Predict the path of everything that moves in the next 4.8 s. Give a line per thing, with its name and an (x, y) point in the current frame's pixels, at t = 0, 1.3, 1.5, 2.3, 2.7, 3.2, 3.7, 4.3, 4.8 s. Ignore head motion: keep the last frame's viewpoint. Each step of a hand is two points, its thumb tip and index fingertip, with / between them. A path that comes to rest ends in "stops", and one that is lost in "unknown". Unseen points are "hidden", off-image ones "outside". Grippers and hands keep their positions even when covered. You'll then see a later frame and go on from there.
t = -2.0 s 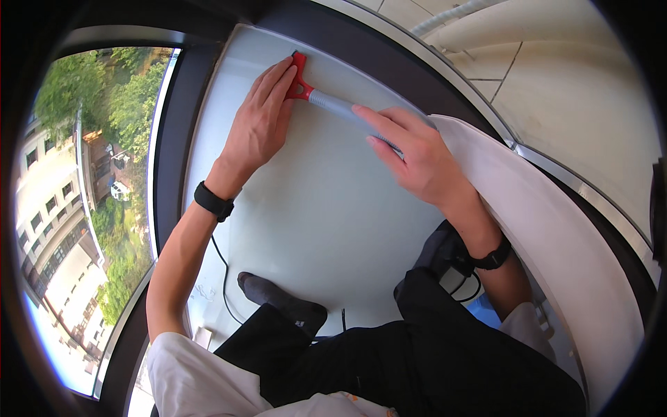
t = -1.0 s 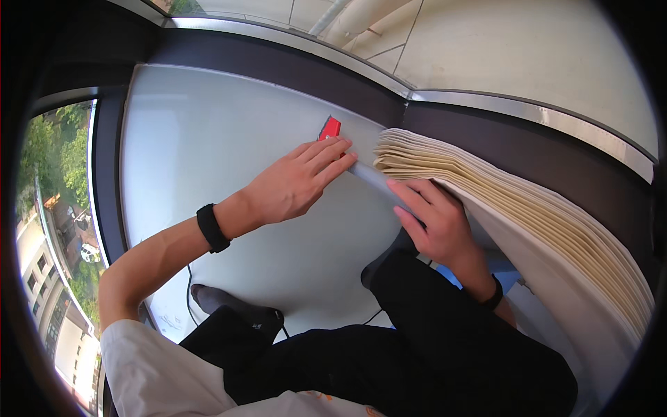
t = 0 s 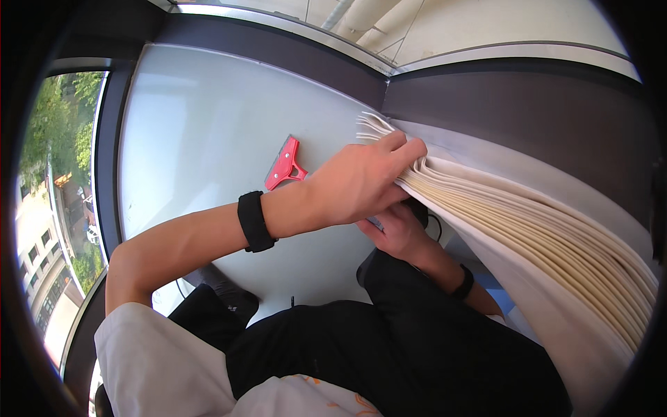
red scraper with grey handle: (311, 181) (358, 154) (367, 148) (367, 149) (357, 145) (333, 132) (297, 117) (371, 161) (397, 170)
beige pleated curtain with white lining: (526, 240) (538, 276) (533, 263) stops
left hand: (401, 187)/(418, 152) (430, 232)/(463, 212) (388, 198)/(414, 182) (340, 145)/(358, 130) (335, 139)/(347, 125) (315, 128)/(322, 114) (284, 114)/(288, 102) (348, 154)/(362, 143) (370, 164)/(390, 152)
right hand: (359, 220)/(358, 199) (398, 195)/(398, 163) (407, 190)/(409, 165) (409, 183)/(405, 160) (400, 181)/(396, 157) (380, 167)/(374, 142) (343, 149)/(336, 122) (408, 201)/(409, 174) (425, 211)/(427, 187)

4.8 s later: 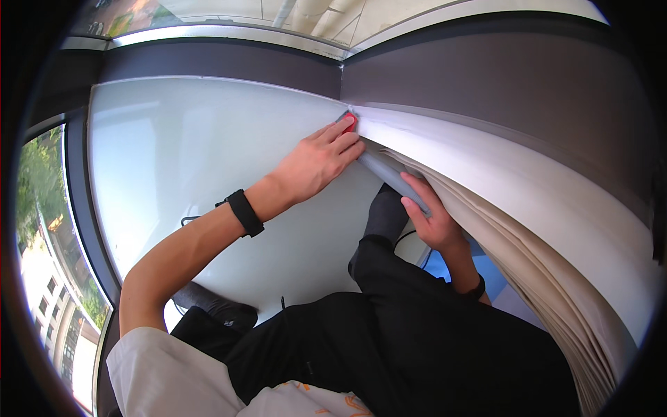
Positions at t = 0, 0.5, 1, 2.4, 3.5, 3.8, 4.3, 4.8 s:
red scraper with grey handle: (369, 158) (362, 154) (349, 150) (330, 148) (358, 166) (333, 169) (327, 169) (342, 169)
left hand: (340, 157)/(358, 141) (336, 150)/(352, 135) (324, 145)/(338, 132) (306, 140)/(316, 129) (334, 155)/(351, 144) (313, 149)/(335, 148) (316, 149)/(328, 145) (315, 152)/(335, 148)
right hand: (405, 197)/(404, 172) (402, 191)/(399, 164) (394, 184)/(390, 158) (373, 182)/(367, 156) (388, 205)/(390, 179) (340, 210)/(334, 199) (325, 196)/(321, 196) (360, 212)/(350, 187)

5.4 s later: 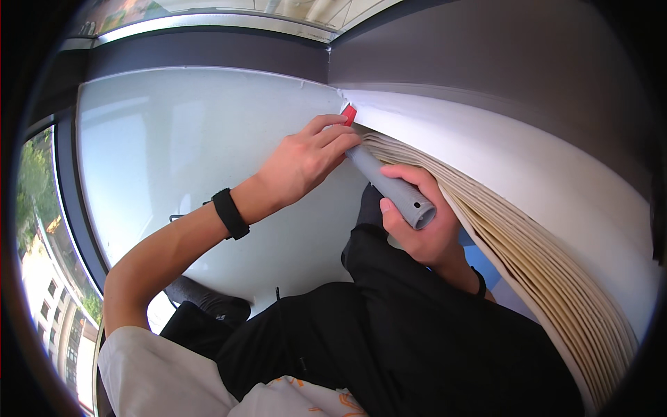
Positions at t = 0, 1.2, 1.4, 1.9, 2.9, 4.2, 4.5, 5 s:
red scraper with grey handle: (361, 155) (363, 141) (361, 140) (365, 135) (357, 146) (320, 157) stops
left hand: (339, 154)/(357, 138) (338, 148)/(354, 125) (338, 148)/(356, 126) (341, 142)/(358, 121) (330, 143)/(350, 126) (308, 135)/(315, 130) (298, 134)/(314, 126) (297, 133)/(314, 126)
right hand: (380, 206)/(380, 167) (378, 167)/(408, 123) (381, 163)/(410, 122) (394, 156)/(414, 114) (373, 189)/(407, 152) (316, 219)/(341, 214) stops

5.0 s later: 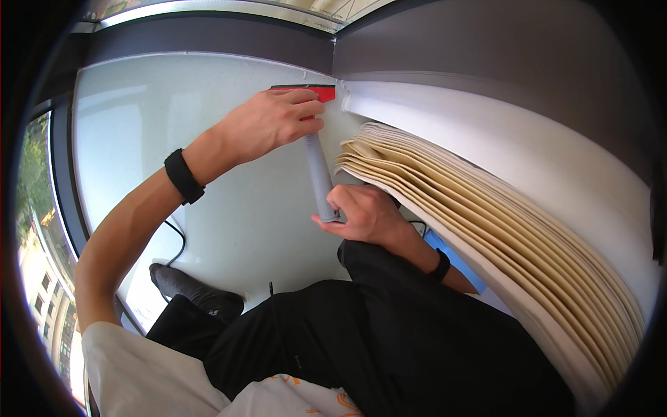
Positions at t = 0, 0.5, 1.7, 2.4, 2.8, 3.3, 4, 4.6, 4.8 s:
red scraper with grey handle: (314, 147) (308, 140) (230, 167) (340, 232) (398, 197) (389, 162) (398, 162) (410, 159) (410, 159)
beige pleated curtain with white lining: (505, 229) (505, 229) (505, 229) (505, 229) (422, 72) (221, 221) stops
left hand: (295, 125)/(313, 118) (285, 118)/(303, 112) (218, 161)/(230, 148) (304, 241)/(317, 219) (339, 170)/(387, 145) (278, 162)/(274, 164) (358, 172)/(386, 147) (370, 165)/(395, 144) (369, 166)/(395, 144)
right hand: (316, 212)/(340, 205) (321, 203)/(339, 197) (241, 221)/(224, 175) (368, 252)/(360, 231) (416, 218)/(412, 196) (408, 186)/(409, 164) (422, 175)/(422, 163) (441, 172)/(437, 161) (441, 172)/(438, 161)

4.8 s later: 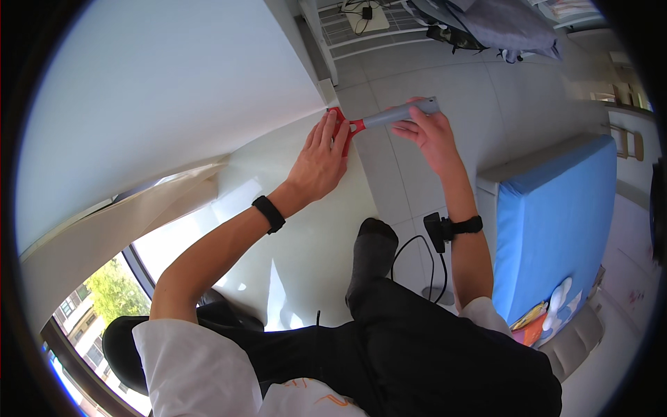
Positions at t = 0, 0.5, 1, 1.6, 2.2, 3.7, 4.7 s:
red scraper with grey handle: (373, 120) (420, 120) (368, 157) (367, 164) (366, 141) stops
left hand: (344, 155)/(345, 119) (340, 162)/(344, 121) (353, 157)/(366, 128) (348, 147)/(361, 130) (337, 145)/(356, 121) stops
right hand: (414, 106)/(407, 99) (427, 154)/(434, 145) (376, 213)/(377, 201) (359, 176)/(361, 154) (361, 161)/(357, 143) (359, 155)/(351, 144) (362, 159)/(355, 152)

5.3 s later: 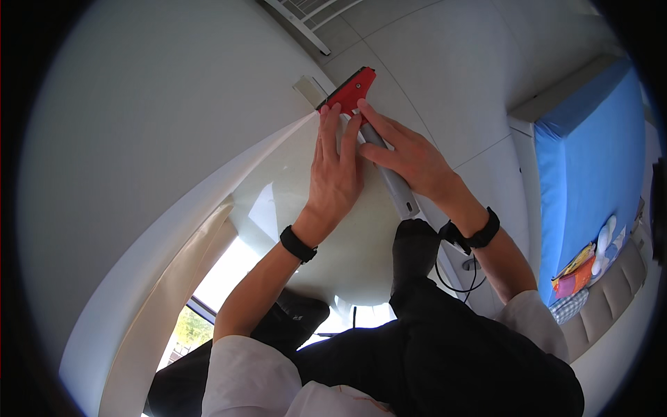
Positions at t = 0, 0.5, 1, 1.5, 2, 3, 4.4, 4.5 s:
red scraper with grey handle: (370, 136) (368, 134) (367, 131) (365, 132) (360, 126) (354, 120) stops
left hand: (353, 147)/(358, 111) (352, 144)/(356, 108) (349, 142)/(355, 106) (349, 143)/(354, 107) (350, 137)/(347, 101) (348, 132)/(340, 92) (355, 136)/(335, 94) (354, 135)/(334, 94)
right hand: (376, 153)/(367, 149) (371, 151)/(364, 146) (373, 150)/(364, 145) (368, 151)/(362, 147) (366, 145)/(358, 140) (359, 137)/(359, 135) (355, 139)/(353, 136) (354, 139)/(351, 135)

